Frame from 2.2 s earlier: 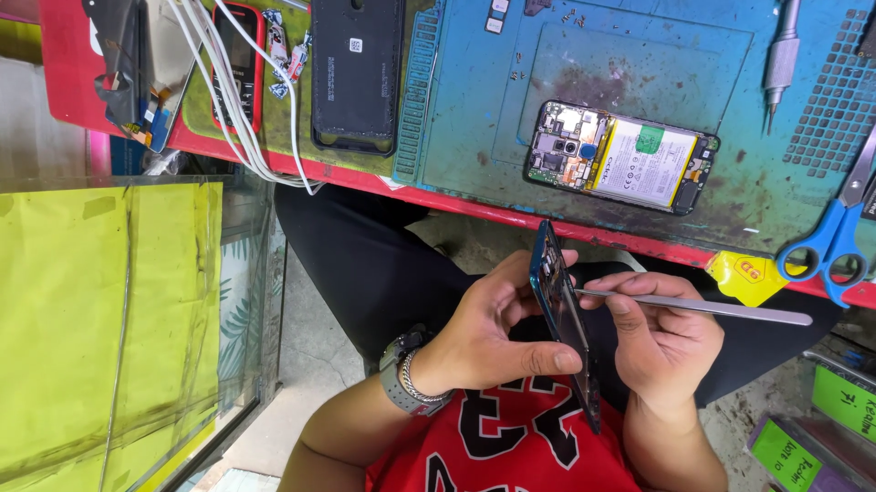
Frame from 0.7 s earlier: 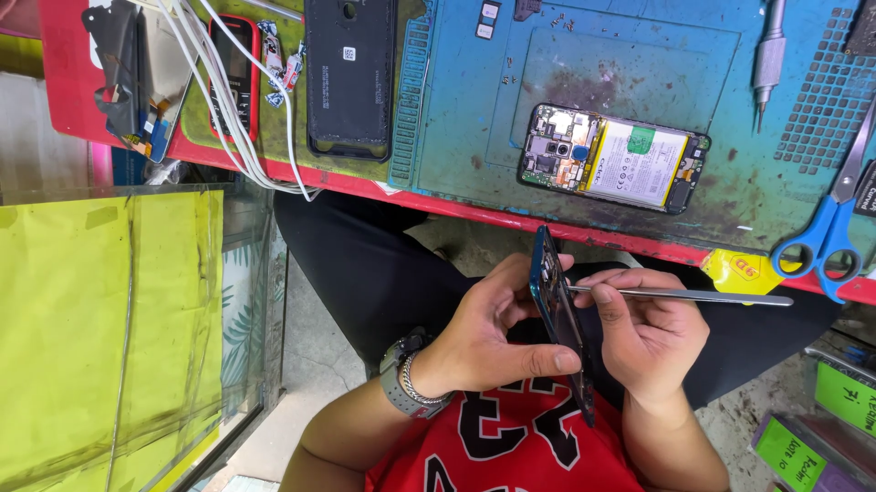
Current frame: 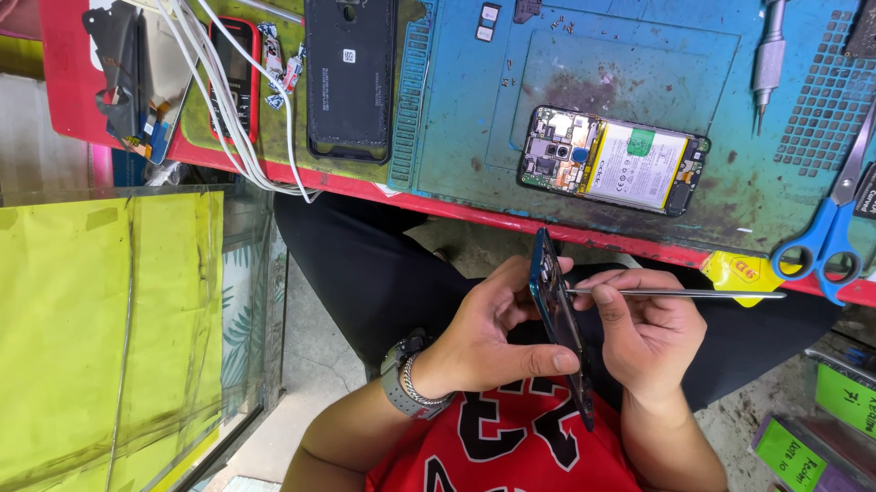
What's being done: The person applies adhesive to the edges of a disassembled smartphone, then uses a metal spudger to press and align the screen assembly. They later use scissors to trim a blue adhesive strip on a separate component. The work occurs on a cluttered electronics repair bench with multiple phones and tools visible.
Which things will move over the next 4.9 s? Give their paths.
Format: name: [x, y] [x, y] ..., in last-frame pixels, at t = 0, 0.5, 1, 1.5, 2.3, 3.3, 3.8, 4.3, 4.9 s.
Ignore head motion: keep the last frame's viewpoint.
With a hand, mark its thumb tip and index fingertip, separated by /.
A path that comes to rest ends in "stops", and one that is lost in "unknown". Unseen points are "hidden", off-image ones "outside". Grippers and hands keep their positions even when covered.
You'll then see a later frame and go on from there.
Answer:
metal tweezers: [676, 292] [676, 301] [677, 300] [682, 306] [681, 317] [676, 332] [646, 371] stops
right hand: [598, 285]/[608, 288] [598, 288]/[609, 292] [598, 290]/[609, 292] [604, 292]/[617, 294] [600, 297]/[614, 301] [601, 308]/[616, 306] [581, 322]/[594, 322] [584, 319]/[596, 321] [591, 327]/[599, 324]

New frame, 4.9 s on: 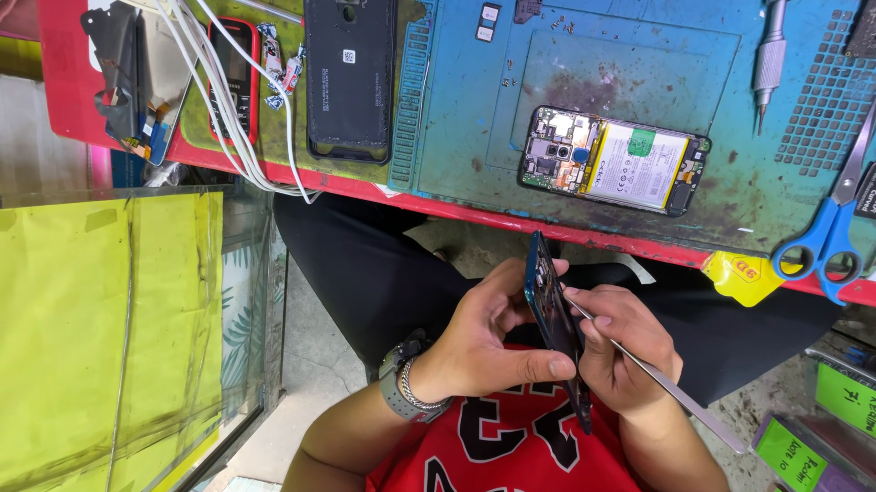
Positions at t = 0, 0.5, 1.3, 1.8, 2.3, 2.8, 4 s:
blue-edged phone frame with silver panel: [557, 331] [554, 332] [541, 339] [550, 345] [572, 335] stops
metal tweezers: [654, 373] [684, 366] [784, 258] [807, 289] [714, 337] [711, 332] [706, 345]
left hand: [562, 366]/[564, 263] [556, 364]/[566, 267] [527, 376]/[567, 270] [547, 399]/[566, 272] [579, 409]/[584, 267] [580, 406]/[588, 268] [586, 408]/[591, 271]
right hand: [593, 328]/[601, 325] [623, 331]/[637, 325] [793, 280]/[813, 280] [733, 246]/[738, 238] [631, 313]/[638, 307] [625, 311]/[629, 306] [622, 311]/[626, 309]

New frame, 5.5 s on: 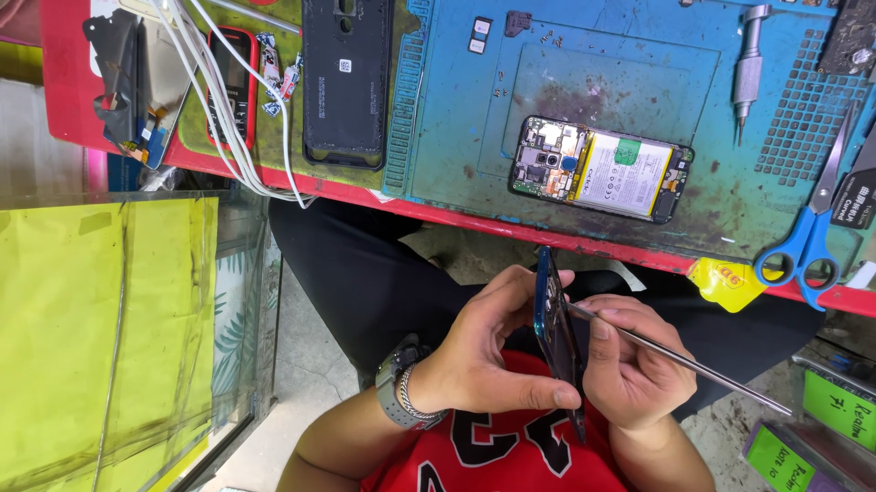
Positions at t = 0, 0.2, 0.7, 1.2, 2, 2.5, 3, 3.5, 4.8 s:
blue-edged phone frame with silver panel: [558, 340] [560, 341] [562, 342] [563, 339] [518, 395] [513, 394] [517, 394] [549, 375] [564, 358]
metal tweezers: [680, 359] [681, 360] [682, 365] [675, 368] [707, 430] [706, 429] [703, 422] [711, 338] [617, 313]
left hand: [566, 400]/[571, 273] [569, 401]/[572, 273] [571, 400]/[574, 272] [573, 395]/[575, 274] [460, 433]/[576, 335] [450, 441]/[573, 340] [460, 444]/[575, 336] [535, 443]/[577, 303] [552, 445]/[580, 306]
right hand: [602, 319]/[604, 316] [602, 318]/[602, 316] [604, 322]/[606, 320] [599, 320]/[600, 317] [697, 431]/[704, 415] [685, 425]/[696, 410] [673, 413]/[690, 399] [655, 352]/[625, 347] [567, 330]/[567, 323]

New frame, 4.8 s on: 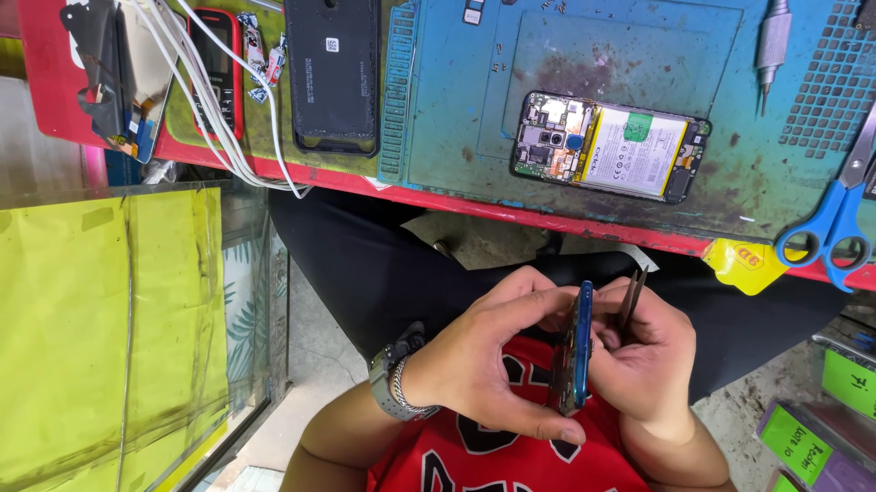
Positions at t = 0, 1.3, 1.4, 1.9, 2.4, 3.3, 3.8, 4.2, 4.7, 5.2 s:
blue-edged phone frame with silver panel: [576, 350] [575, 349] [575, 350] [569, 362] [567, 342] [548, 346] [517, 342] [527, 371] [544, 344] [540, 342]
metal tweezers: [632, 301] [618, 301] [618, 301] [622, 308] [625, 306] [673, 304] [791, 160] stops
left hand: [564, 445]/[593, 296] [567, 440]/[594, 307] [567, 441]/[595, 310] [563, 448]/[602, 316] [560, 428]/[591, 285] [541, 392]/[575, 274] [488, 376]/[547, 257] [477, 434]/[569, 316] [481, 377]/[548, 255] [529, 332]/[503, 236]
right hand: [579, 319]/[579, 312] [574, 321]/[587, 333] [572, 321]/[584, 333] [575, 323]/[587, 343] [572, 318]/[576, 317] [623, 310]/[613, 288] [771, 199]/[807, 180] [613, 343]/[491, 350] [618, 346]/[511, 345] [595, 383]/[532, 331]

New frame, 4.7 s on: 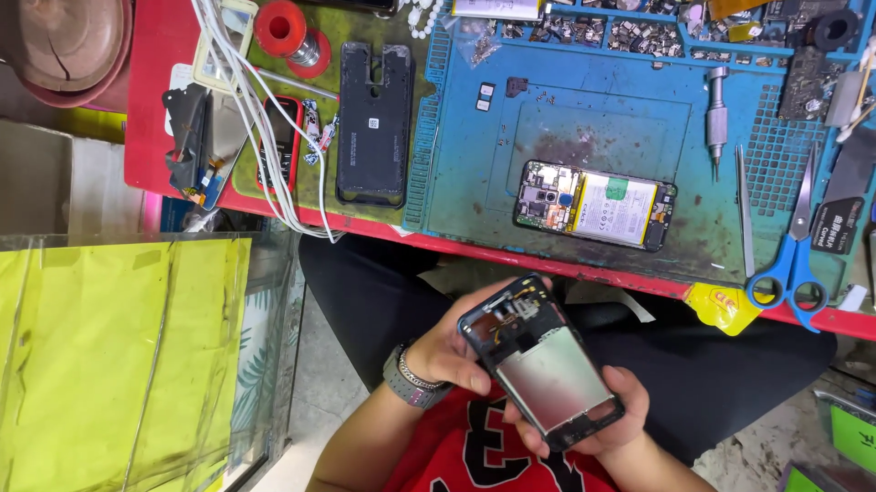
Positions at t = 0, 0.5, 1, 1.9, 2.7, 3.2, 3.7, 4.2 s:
blue-edged phone frame with silver panel: [541, 364] [534, 356] [522, 350] [576, 383] [585, 387] [586, 386] [586, 386] [553, 371]
left hand: [484, 378]/[541, 282] [525, 344]/[502, 262] [528, 358]/[503, 292] [518, 374]/[513, 284] [520, 385]/[513, 289] [520, 388]/[512, 292] [520, 388]/[513, 291] [482, 300]/[499, 277]
right hand: [609, 370]/[513, 373] [584, 391]/[530, 354] [563, 415]/[543, 367] [622, 366]/[567, 423] [615, 365]/[592, 435] [608, 363]/[594, 441] [609, 366]/[590, 431] [607, 357]/[542, 374]

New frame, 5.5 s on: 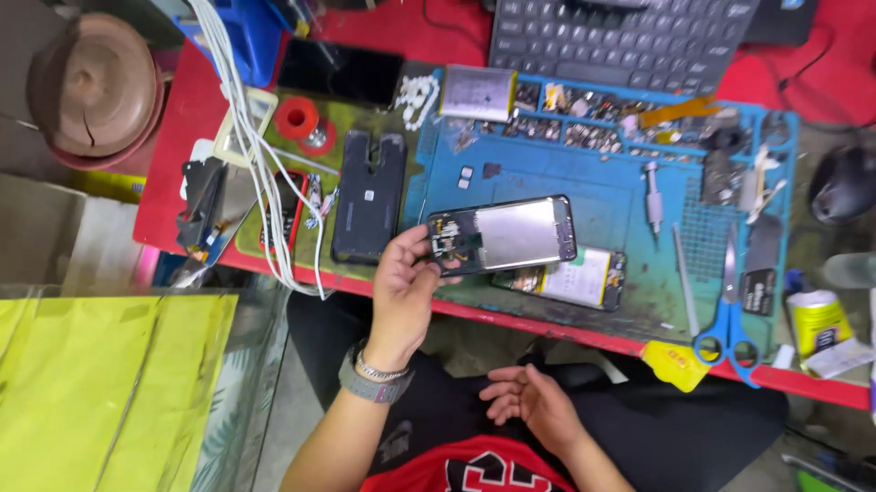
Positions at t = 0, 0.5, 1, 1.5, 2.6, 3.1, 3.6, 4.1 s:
blue-edged phone frame with silver panel: [501, 235] [549, 186] [540, 183] stops
blue-handled scissors: [728, 303] [728, 303] [728, 303] [728, 303] hidden hidden [576, 310] [547, 329]
left hand: [433, 263]/[424, 229] [489, 190]/[485, 158] [381, 202]/[391, 173] [219, 228]/[208, 227] [190, 238]/[199, 230] [223, 269]/[209, 243] [224, 246]/[187, 240] [164, 276]/[143, 290]
right hand: [531, 367]/[491, 379] [527, 343]/[498, 355] [531, 335]/[504, 350] [516, 405]/[503, 394] unknown

